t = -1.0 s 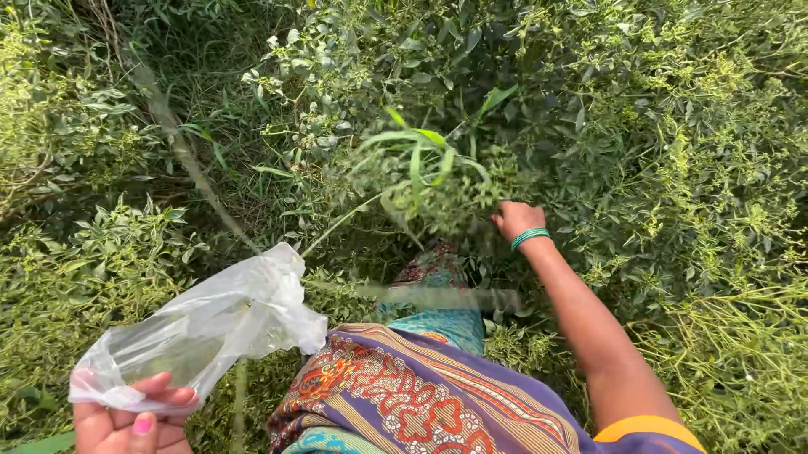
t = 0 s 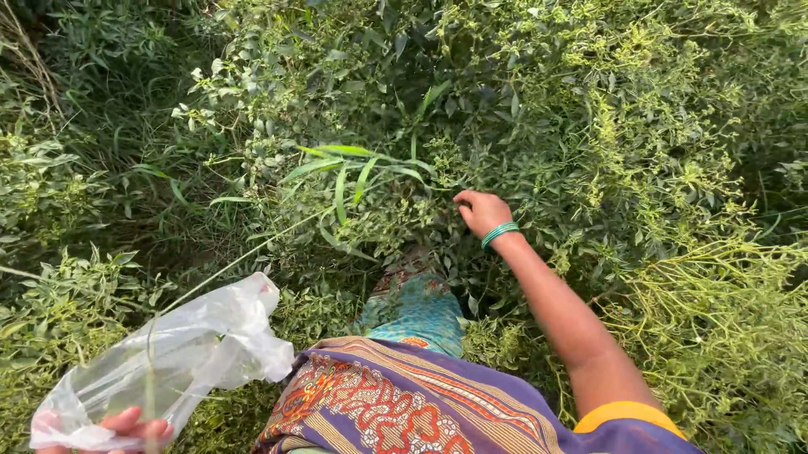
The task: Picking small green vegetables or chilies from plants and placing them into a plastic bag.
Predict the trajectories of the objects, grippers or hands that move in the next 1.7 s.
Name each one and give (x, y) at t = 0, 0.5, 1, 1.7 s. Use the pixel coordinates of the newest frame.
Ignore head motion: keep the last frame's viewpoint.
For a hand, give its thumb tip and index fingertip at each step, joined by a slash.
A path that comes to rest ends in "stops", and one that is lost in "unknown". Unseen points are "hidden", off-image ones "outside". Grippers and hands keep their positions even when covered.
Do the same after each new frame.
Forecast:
clear plastic bag: (170, 366) (182, 356) (182, 355) (192, 354)
leafy chili plant branch: (410, 202) (438, 190) (355, 207) (322, 252)
left hand: (107, 415)/(124, 394) (112, 391)/(131, 368) (140, 403)/(136, 377) (137, 399)/(147, 375)
right hand: (460, 208)/(458, 199) (471, 225)/(483, 213) (397, 216)/(407, 178) (370, 270)/(358, 226)

